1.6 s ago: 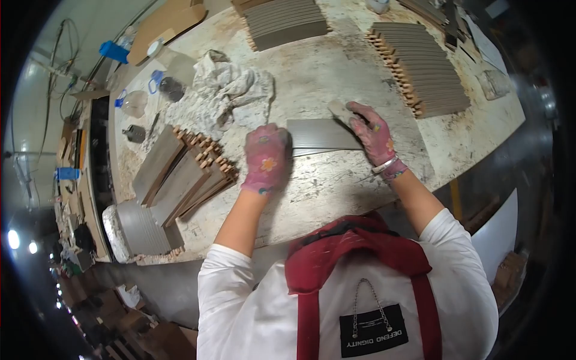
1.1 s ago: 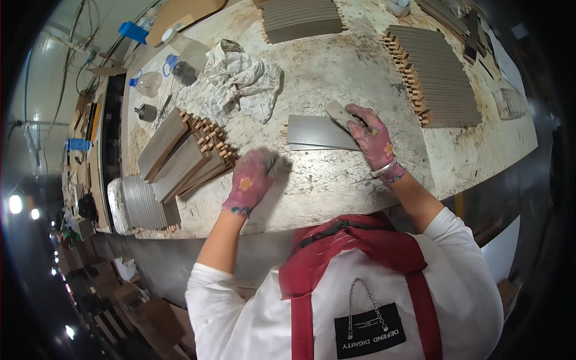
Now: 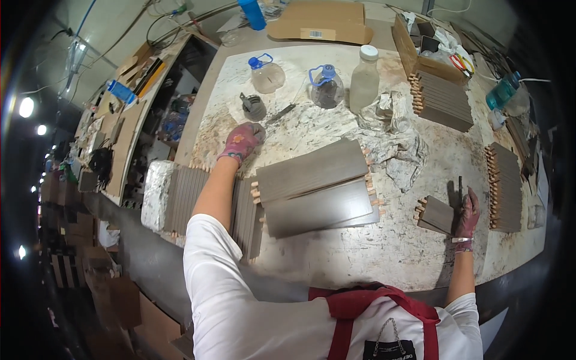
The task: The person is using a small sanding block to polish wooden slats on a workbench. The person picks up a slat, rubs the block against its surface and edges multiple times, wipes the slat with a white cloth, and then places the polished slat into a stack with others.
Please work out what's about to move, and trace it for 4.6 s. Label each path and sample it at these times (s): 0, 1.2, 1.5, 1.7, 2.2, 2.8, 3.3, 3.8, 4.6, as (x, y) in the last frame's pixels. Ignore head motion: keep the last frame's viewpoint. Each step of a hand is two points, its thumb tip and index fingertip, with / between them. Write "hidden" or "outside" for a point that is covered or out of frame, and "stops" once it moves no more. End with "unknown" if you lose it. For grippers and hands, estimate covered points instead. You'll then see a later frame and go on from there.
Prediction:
left hand: (261, 133)/(258, 134) (406, 221)/(408, 210) (393, 221)/(398, 206) (393, 218)/(398, 204) (397, 219)/(408, 205) (398, 219)/(408, 205) (400, 219)/(413, 204) (408, 216)/(412, 206) (245, 123)/(247, 117)
right hand: (468, 196)/(468, 187) (463, 202)/(461, 189) (461, 204)/(458, 191) (460, 204)/(458, 191) (460, 205)/(458, 191) (459, 204)/(458, 191) (459, 205)/(458, 191) (457, 205)/(457, 191) (465, 204)/(462, 193)

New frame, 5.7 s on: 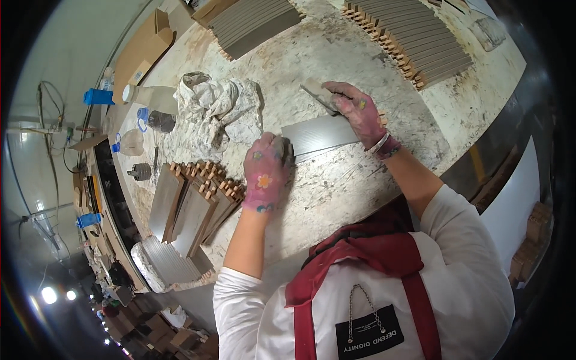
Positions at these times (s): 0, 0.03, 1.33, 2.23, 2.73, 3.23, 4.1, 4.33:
small sanding block: (319, 97) (319, 97) (321, 101) (356, 76) (379, 76) (370, 105) (371, 113) (392, 98)
short gray wooden slat with dowels: (322, 134) (322, 134) (322, 134) (327, 132) (335, 128) (342, 132) (339, 137) (347, 148)
left hand: (280, 152)/(280, 142) (276, 151)/(275, 143) (270, 136)/(264, 115) (359, 150)/(343, 109) (342, 147)/(322, 108) (346, 148)/(326, 114) (330, 160)/(328, 119) (336, 171)/(329, 130)
right hand: (335, 99)/(324, 86) (335, 99)/(324, 87) (336, 97)/(327, 84) (380, 83)/(369, 73) (388, 85)/(389, 71) (375, 115)/(373, 98) (381, 123)/(379, 102) (402, 112)/(399, 91)

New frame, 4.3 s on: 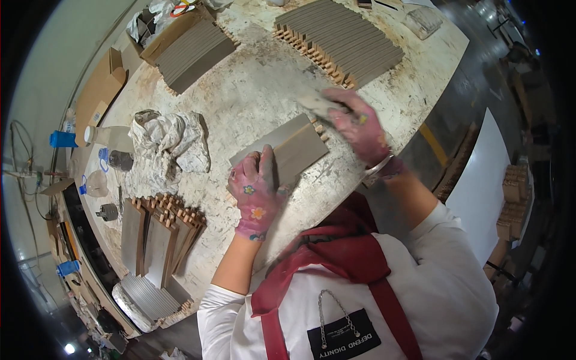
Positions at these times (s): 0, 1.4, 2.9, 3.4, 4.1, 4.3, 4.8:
small sanding block: (317, 104) (287, 156) (328, 125) (322, 127) (254, 157) (253, 167) (241, 178)
short gray wooden slat with dowels: (289, 160) (288, 204) (276, 197) (267, 193) (268, 191) (261, 198) (254, 204)
left hand: (283, 184)/(267, 147) (272, 237)/(240, 214) (272, 213)/(265, 204) (219, 203)/(222, 199) (258, 192)/(251, 180) (243, 208)/(241, 197) (232, 249)/(216, 239)
right hand: (328, 115)/(324, 97) (303, 160)/(295, 147) (348, 126)/(329, 115) (343, 124)/(326, 115) (268, 153)/(258, 145) (262, 167)/(255, 157) (252, 182)/(243, 167)

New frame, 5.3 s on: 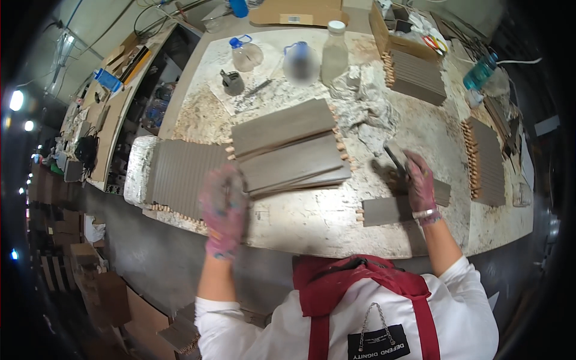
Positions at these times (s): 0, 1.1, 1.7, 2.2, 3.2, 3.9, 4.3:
small sanding block: (396, 160) (407, 159) (310, 129) (308, 132) (309, 133) (413, 150) (428, 157)
crumpled white cloth: (367, 108) (367, 108) (367, 108) (367, 108) (367, 108) (367, 108) (374, 120)
left hand: (246, 180)/(240, 170) (225, 103)/(226, 98) (277, 186)/(286, 169) (276, 183)/(288, 165) (275, 186)/(286, 167) (234, 86)/(235, 81) (363, 109)/(384, 90)
right hand: (408, 162)/(403, 155) (424, 167)/(413, 151) (334, 131)/(318, 124) (331, 133)/(317, 127) (333, 133)/(318, 128) (427, 156)/(417, 147) (444, 165)/(434, 153)

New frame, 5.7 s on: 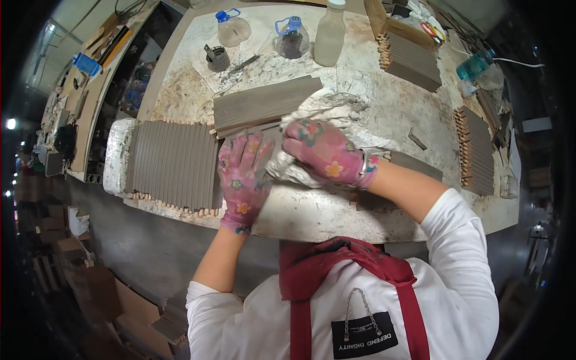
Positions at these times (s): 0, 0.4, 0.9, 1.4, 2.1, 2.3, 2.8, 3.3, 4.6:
small sanding block: (418, 140) (418, 140) hidden hidden hidden hidden hidden (447, 101) (442, 154)
short gray wooden slat with dowels: (385, 198) (385, 198) (385, 198) (379, 201) (408, 169) (408, 169) (408, 169) (408, 169) (413, 174)
crumpled white cloth: (320, 135) (329, 126) (381, 118) (378, 80) stops
left hand: (272, 171)/(268, 145) (273, 170)/(270, 147) (270, 171)/(266, 143) (238, 128)/(233, 96) (289, 189)/(290, 167) (276, 169)/(283, 151) (271, 185)/(279, 168) (316, 229)/(331, 212) (399, 147)/(401, 127)
right hand: (301, 156)/(292, 147) (330, 139)/(321, 119) (397, 123)/(393, 89) (382, 219)/(379, 181) (242, 100)/(244, 83) (255, 116)/(260, 99) (278, 89)/(277, 72) (439, 103)/(439, 92) (452, 155)/(443, 146)

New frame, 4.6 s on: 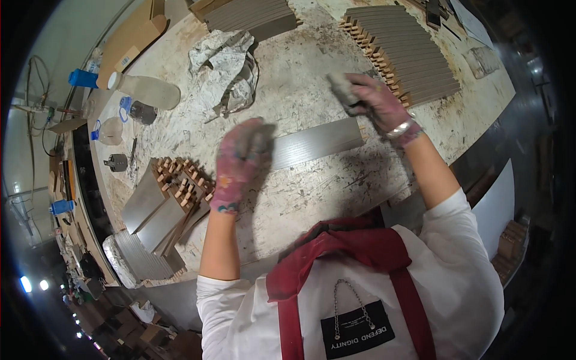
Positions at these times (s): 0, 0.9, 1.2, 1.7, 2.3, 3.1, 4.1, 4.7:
small sanding block: (343, 91) (315, 180) (383, 140) (369, 157) (281, 182) (357, 104) (265, 162) (319, 114)
short gray wooden slat with dowels: (313, 144) (317, 154) (318, 151) (319, 152) (327, 154) (299, 128) (306, 142) (301, 144)
left hand: (264, 139)/(253, 115) (298, 159)/(307, 142) (318, 169)/(320, 144) (320, 175)/(326, 149) (351, 196)/(343, 169) (293, 152)/(286, 123) (334, 186)/(321, 161) (329, 185)/(320, 157)
right hand: (348, 90)/(341, 79) (322, 186)/(313, 176) (387, 152)/(392, 128) (369, 168)/(372, 146) (295, 181)/(275, 181) (360, 108)/(359, 91) (282, 178)/(260, 175) (322, 124)/(317, 107)

